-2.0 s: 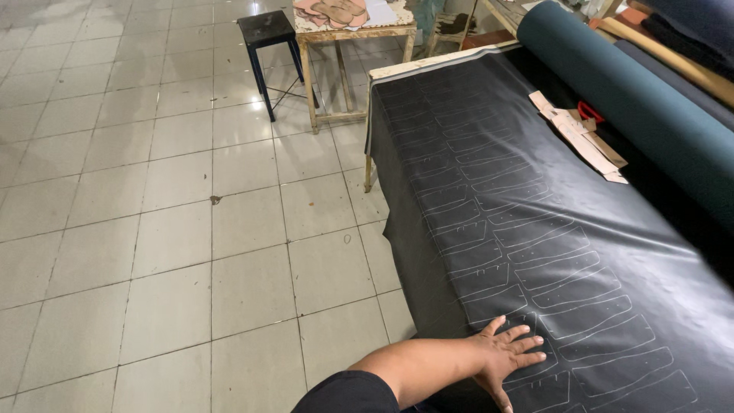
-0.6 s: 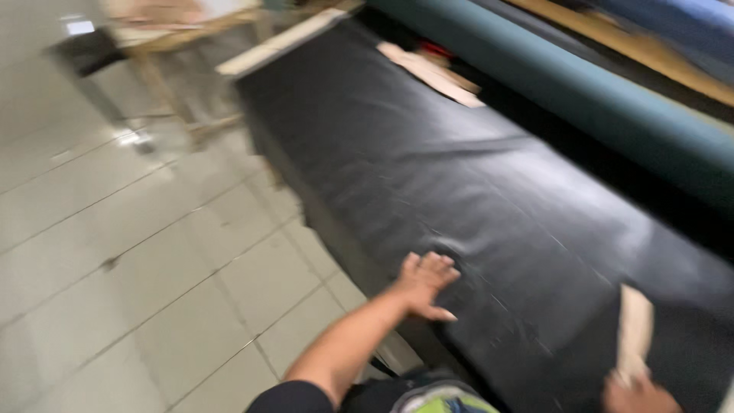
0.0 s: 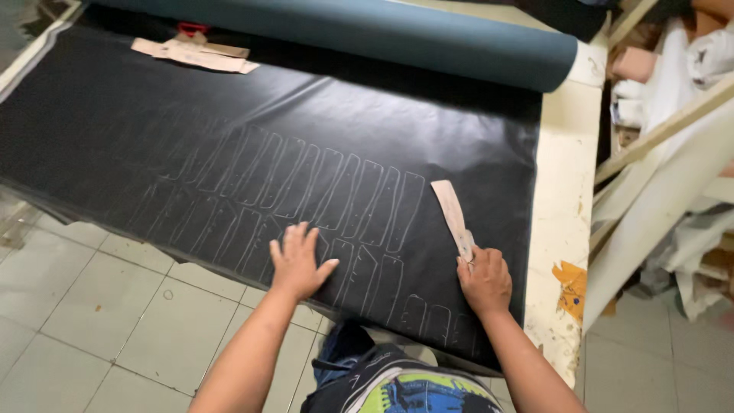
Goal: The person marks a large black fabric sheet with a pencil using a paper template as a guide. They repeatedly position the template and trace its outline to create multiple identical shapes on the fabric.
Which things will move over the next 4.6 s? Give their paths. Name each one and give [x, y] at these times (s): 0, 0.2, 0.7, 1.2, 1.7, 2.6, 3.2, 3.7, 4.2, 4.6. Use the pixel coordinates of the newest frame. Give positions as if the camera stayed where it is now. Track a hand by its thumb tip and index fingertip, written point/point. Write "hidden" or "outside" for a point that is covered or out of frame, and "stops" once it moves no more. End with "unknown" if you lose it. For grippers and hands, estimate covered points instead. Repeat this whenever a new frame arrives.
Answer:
large black fabric sheet: [275, 172] [275, 172] [275, 172] [275, 172] [302, 159] [301, 150] [298, 139] [308, 159] [299, 161] [298, 160]
long tapered paper template: [452, 213] [452, 216] [453, 217] [451, 222] [474, 221] stops
short notched paper template: [469, 243] [470, 245] [471, 245] [470, 253] [469, 258] hidden hidden [457, 265] [455, 278] [464, 288]
black fabric scrap: hidden hidden hidden hidden hidden [530, 156] [564, 123] [554, 144] stops
left hand: [336, 263]/[311, 227] [388, 256]/[385, 221] [419, 197]/[424, 173] [423, 234]/[422, 201] [467, 284]/[456, 244] [445, 229]/[450, 230] [460, 251]/[466, 255] [485, 324]/[484, 292] [460, 328]/[467, 304] [358, 275]/[356, 241]
right hand: [460, 261]/[474, 248] [463, 263]/[477, 250] [465, 267]/[478, 254] [459, 273]/[474, 262] [490, 311]/[509, 300] [436, 233]/[436, 221] [546, 154]/[563, 135] [483, 281]/[488, 269] [485, 339]/[516, 324] [507, 337]/[515, 345]

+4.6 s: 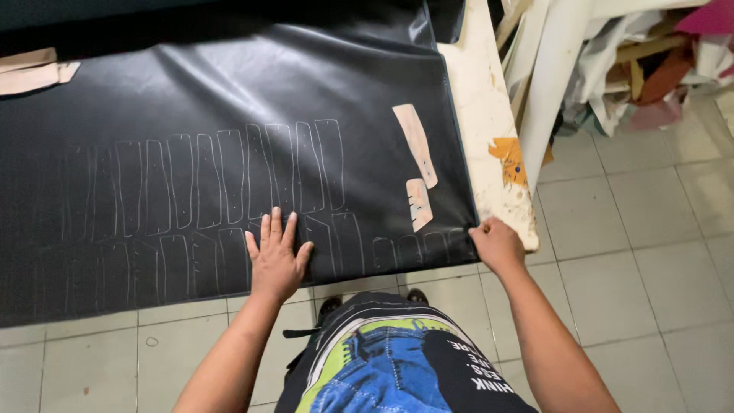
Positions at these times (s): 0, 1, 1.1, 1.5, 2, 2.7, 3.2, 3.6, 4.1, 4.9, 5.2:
large black fabric sheet: [189, 155] [214, 152] stops
long tapered paper template: [415, 143] [415, 143] [415, 143] [415, 143] [415, 143] [396, 130] [398, 136] stops
short notched paper template: [419, 204] [427, 205] [426, 206] [493, 200] [464, 210] [438, 202] stops
left hand: [312, 245]/[294, 213] [361, 236]/[352, 204] [359, 237]/[348, 204] [360, 238]/[351, 205] [380, 231]/[370, 201] [416, 207]/[409, 177] [436, 225]/[433, 193] stops
right hand: [471, 230]/[481, 233] [418, 208]/[442, 191] [424, 204]/[439, 197] [496, 193]/[502, 192] [471, 222]/[470, 213] [450, 210]/[461, 193] [460, 222]/[451, 203] stops

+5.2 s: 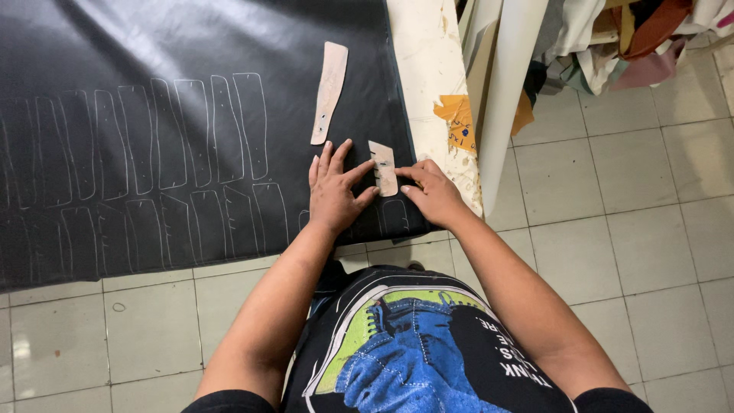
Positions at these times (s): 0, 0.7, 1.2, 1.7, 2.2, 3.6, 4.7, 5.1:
thin marking pencil: hidden hidden hidden hidden hidden [380, 171] [379, 153] [379, 143]
left hand: [376, 191]/[372, 163] [377, 191]/[373, 162] [376, 191]/[374, 163] [377, 190]/[373, 162] [376, 191]/[374, 163] [400, 217]/[392, 187] [400, 212]/[392, 193] [396, 205]/[396, 198]
right hand: [405, 189]/[397, 171] [405, 191]/[397, 171] [405, 192]/[398, 172] [401, 194]/[396, 172] [403, 192]/[397, 172] [379, 176]/[382, 174] [381, 156]/[385, 155] [380, 143]/[383, 140]

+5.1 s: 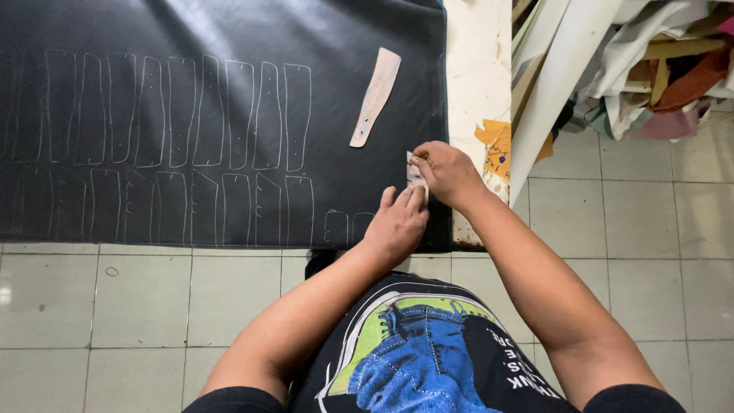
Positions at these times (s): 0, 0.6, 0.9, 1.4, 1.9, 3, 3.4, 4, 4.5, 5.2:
short notched paper template: [415, 177] [417, 178] [417, 180] [417, 181] [416, 181] [418, 180] [416, 180] [416, 179] [392, 181] [389, 182]
thin marking pencil: [414, 157] [410, 147] [429, 160] [431, 196] [422, 209] [425, 175] [441, 188] [437, 186] hidden hidden
left hand: [419, 221]/[419, 213] [407, 204]/[418, 191] [403, 199]/[413, 189] [404, 197]/[407, 196] [405, 197]/[408, 196] [404, 197]/[405, 195] [403, 197]/[405, 181] [400, 197]/[406, 175] [377, 198]/[375, 167] [376, 199]/[375, 168]
right hand: [416, 158]/[418, 155] [412, 145]/[414, 143] [431, 156]/[433, 154] [434, 198]/[435, 193] [422, 212]/[425, 207] [435, 177]/[434, 177] [442, 187]/[434, 184] [419, 189]/[424, 183] [411, 200]/[406, 181] [408, 210]/[400, 184]

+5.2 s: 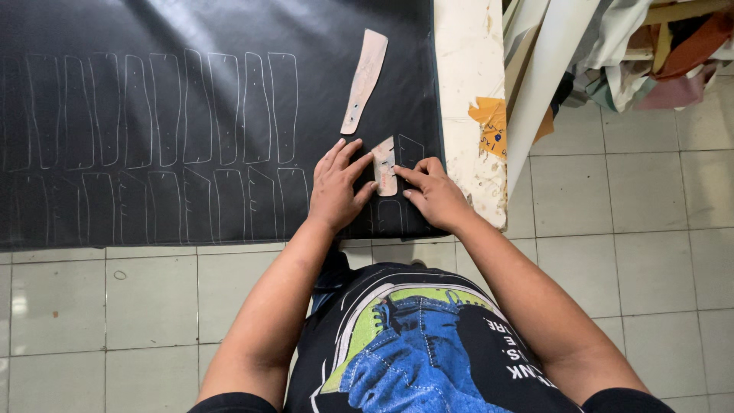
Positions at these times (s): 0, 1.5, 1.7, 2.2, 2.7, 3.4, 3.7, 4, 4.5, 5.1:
thin marking pencil: hidden hidden hidden hidden [391, 144] [374, 154] [373, 138] [390, 131] [399, 139] [400, 155]
left hand: [373, 186]/[371, 154] [372, 185]/[371, 153] [373, 185]/[372, 153] [375, 182]/[372, 152] [394, 201]/[387, 172] [395, 201]/[383, 172] [390, 203]/[389, 176] [389, 198]/[390, 175] [379, 193]/[389, 181] [378, 181]/[385, 172]
right hand: [407, 195]/[397, 169] [405, 198]/[395, 169] [405, 198]/[396, 168] [405, 199]/[395, 169] [397, 149]/[395, 147] [372, 155]/[374, 154] [374, 140]/[375, 138] [389, 131]/[389, 130] [399, 138]/[400, 136] [401, 159]/[401, 153]

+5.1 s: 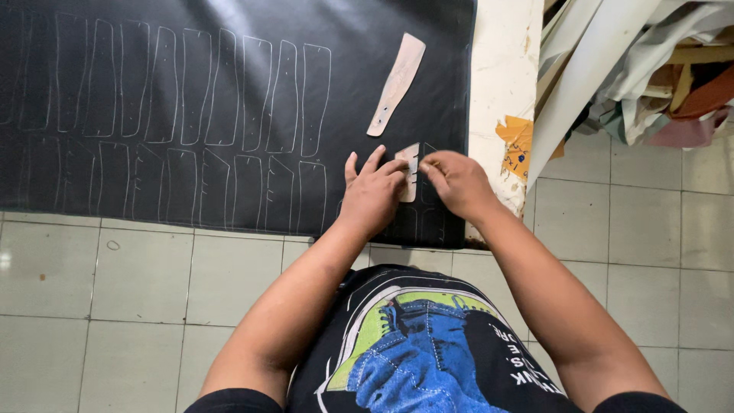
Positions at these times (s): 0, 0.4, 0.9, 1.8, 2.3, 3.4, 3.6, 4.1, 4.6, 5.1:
short notched paper template: [408, 173] [407, 173] [408, 172] [407, 172] [407, 173] [409, 173] [409, 172] [380, 172] stops
thin marking pencil: [423, 164] [422, 173] [425, 172] [422, 182] [415, 201] [429, 162] [466, 162] [413, 179] hidden hidden
left hand: [397, 187]/[405, 178] [393, 189]/[399, 187] [395, 188]/[398, 186] [394, 188]/[397, 187] [394, 189]/[397, 190] [398, 194]/[397, 190] [396, 192]/[395, 186] [364, 176]/[364, 143] [365, 188]/[366, 157] [363, 188]/[365, 158]
right hand: [424, 167]/[424, 162] [426, 177]/[425, 171] [430, 175]/[429, 171] [427, 185]/[427, 179] [418, 206]/[418, 200] [439, 157]/[435, 161] [473, 152]/[464, 158] [412, 188]/[403, 177] [403, 207]/[388, 177] [402, 209]/[387, 177]

